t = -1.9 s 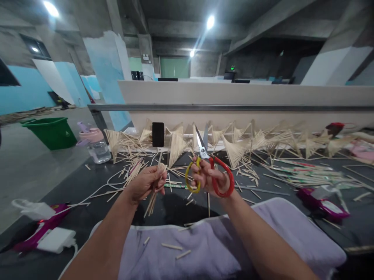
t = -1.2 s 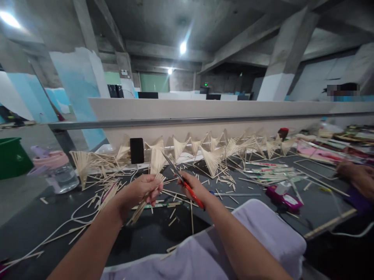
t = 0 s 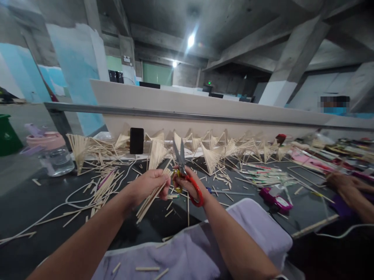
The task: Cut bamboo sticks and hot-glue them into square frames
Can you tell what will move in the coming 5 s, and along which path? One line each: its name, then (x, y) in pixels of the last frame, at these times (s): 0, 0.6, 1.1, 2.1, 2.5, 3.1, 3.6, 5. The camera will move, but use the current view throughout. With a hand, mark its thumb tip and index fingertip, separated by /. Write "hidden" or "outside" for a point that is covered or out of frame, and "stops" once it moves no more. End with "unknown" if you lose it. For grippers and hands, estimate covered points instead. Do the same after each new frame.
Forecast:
red and yellow handled scissors: (183, 174) (182, 184) (182, 185) (180, 187) (179, 186) (180, 186) (181, 186) (183, 181)
bundle of bamboo sticks: (153, 195) (150, 199) (145, 203) (143, 203) (143, 203) (144, 202) (144, 204) (150, 182)
left hand: (172, 176)/(168, 185) (171, 179)/(167, 187) (170, 186)/(165, 194) (170, 183)/(165, 191) (170, 181)/(165, 190) (170, 181)/(165, 189) (170, 183)/(165, 190) (164, 180)/(160, 187)
right hand: (176, 181)/(174, 169) (183, 189)/(172, 180) (186, 191)/(171, 179) (186, 193)/(170, 186) (183, 191)/(169, 183) (185, 192)/(170, 182) (185, 193)/(172, 186) (190, 191)/(177, 186)

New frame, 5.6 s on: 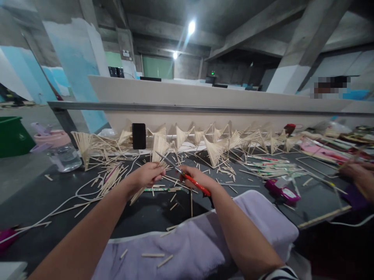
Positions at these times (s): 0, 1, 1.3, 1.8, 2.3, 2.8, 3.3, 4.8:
red and yellow handled scissors: (183, 174) (173, 214) stops
bundle of bamboo sticks: (146, 184) (165, 184) (167, 186) (175, 176) (183, 168) (182, 168) (170, 182) (170, 183)
left hand: (167, 168)/(164, 174) (168, 162)/(168, 165) (171, 163)/(170, 167) (175, 171)/(177, 166) (179, 193)/(182, 174) (175, 196)/(182, 179) (166, 168)/(170, 156) (174, 165)/(174, 169)
right hand: (188, 183)/(176, 174) (162, 190)/(156, 194) (166, 190)/(158, 196) (170, 179)/(166, 182) (179, 167)/(177, 168) (176, 169)/(174, 172) (168, 190)/(163, 195) (167, 192)/(163, 197)

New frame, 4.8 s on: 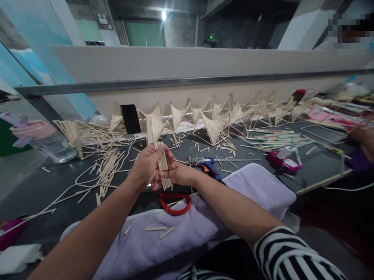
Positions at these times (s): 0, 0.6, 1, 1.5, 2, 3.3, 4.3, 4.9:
red and yellow handled scissors: (168, 198) (168, 198) (168, 198) (168, 198) (168, 198) (168, 198) (155, 200) (154, 192)
bundle of bamboo sticks: (163, 166) (166, 168) (165, 171) (164, 170) (163, 172) (134, 169) (115, 194) (105, 197)
left hand: (165, 147)/(167, 150) (171, 157)/(173, 161) (169, 162)/(171, 166) (167, 165)/(170, 169) (167, 169)/(170, 170) (140, 146)/(141, 152) (119, 162)/(124, 169) (109, 165)/(116, 173)
right hand: (160, 175)/(157, 179) (161, 183)/(157, 186) (161, 188)/(157, 190) (163, 186)/(158, 191) (158, 185)/(158, 190) (166, 189)/(167, 185) (177, 207)/(164, 184) (178, 189)/(165, 176)

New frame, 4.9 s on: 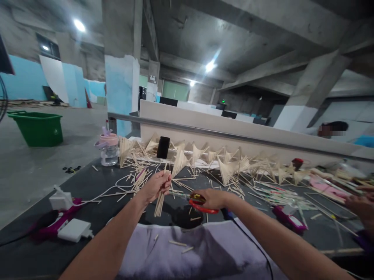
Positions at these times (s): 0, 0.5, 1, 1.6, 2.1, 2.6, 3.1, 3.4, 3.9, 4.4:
red and yellow handled scissors: (195, 201) (212, 207) (201, 202) (200, 204) (201, 214) (201, 210) (202, 209) (202, 212) (200, 212) (202, 208)
bundle of bamboo sticks: (162, 194) (166, 202) (171, 203) (175, 208) (175, 212) (172, 216) (172, 216) (172, 216) (171, 214) (170, 209)
left hand: (171, 174)/(170, 180) (178, 182)/(175, 191) (182, 188)/(179, 195) (188, 205)/(182, 214) (188, 202)/(184, 212) (188, 200)/(185, 208) (188, 201)/(185, 207) (188, 199)/(185, 206) (188, 198)/(184, 205) (188, 195)/(183, 202)
right hand: (204, 209)/(192, 196) (207, 217)/(205, 210) (200, 204)/(192, 195) (204, 211)/(192, 196) (203, 223)/(188, 205) (205, 216)/(189, 201) (205, 214)/(191, 204) (204, 216)/(193, 211) (202, 217)/(192, 209) (206, 216)/(195, 210)

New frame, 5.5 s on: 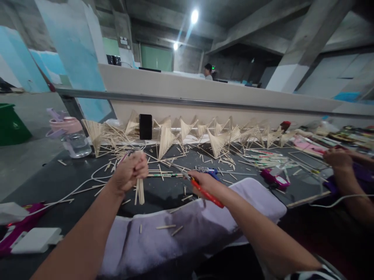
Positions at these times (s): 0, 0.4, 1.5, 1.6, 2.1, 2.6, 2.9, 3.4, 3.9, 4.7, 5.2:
red and yellow handled scissors: (193, 181) (166, 197) (165, 201) (165, 201) (165, 201) (165, 201) (165, 201) (165, 200) (167, 187) (172, 174) (172, 174)
bundle of bamboo sticks: (140, 180) (133, 175) (169, 169) (168, 171) (167, 172) (164, 171) (147, 163) (131, 160) (104, 154) (149, 163) (153, 167)
left hand: (144, 157)/(143, 163) (129, 150)/(129, 152) (168, 166)/(167, 163) (167, 166)/(165, 165) (168, 167)/(166, 168) (164, 161)/(166, 164) (140, 149)/(142, 152) (125, 146)/(128, 149) (99, 145)/(104, 148) (151, 154)/(152, 156) (153, 156)/(154, 158)
right hand: (193, 190)/(183, 181) (170, 202)/(162, 185) (167, 175)/(163, 175) (166, 176)/(162, 177) (167, 178)/(161, 178) (167, 180)/(162, 181) (173, 170)/(169, 170) (169, 196)/(164, 186) (171, 181)/(163, 180) (160, 189)/(160, 186) (158, 188)/(162, 192)

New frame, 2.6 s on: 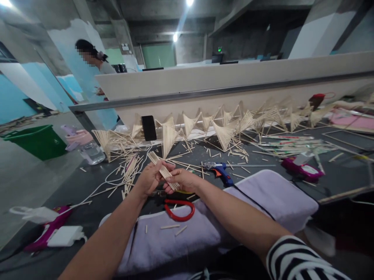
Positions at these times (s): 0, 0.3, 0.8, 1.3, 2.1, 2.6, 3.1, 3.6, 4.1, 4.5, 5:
red and yellow handled scissors: (171, 201) (171, 201) (170, 198) (173, 186) (178, 172) stops
bundle of bamboo sticks: (164, 171) (147, 164) (131, 163) (107, 160) (148, 165) (153, 168) (153, 169) (152, 168) (153, 169) (154, 169) (161, 170)
left hand: (162, 162)/(165, 164) (138, 152)/(141, 155) (125, 151)/(127, 153) (102, 153)/(106, 155) (149, 156)/(151, 158) (151, 157)/(153, 159) (154, 159)/(156, 161) (153, 158)/(153, 160) (153, 159)/(155, 160) (156, 160)/(157, 161) (163, 165)/(167, 162)
right hand: (167, 180)/(163, 181) (173, 169)/(170, 169) (172, 195)/(168, 185) (176, 179)/(168, 179) (162, 189)/(163, 186) (160, 188)/(166, 191) (160, 192)/(164, 195) (163, 192)/(160, 193) (162, 190)/(161, 193) (163, 191)/(161, 192) (163, 183)/(161, 190)

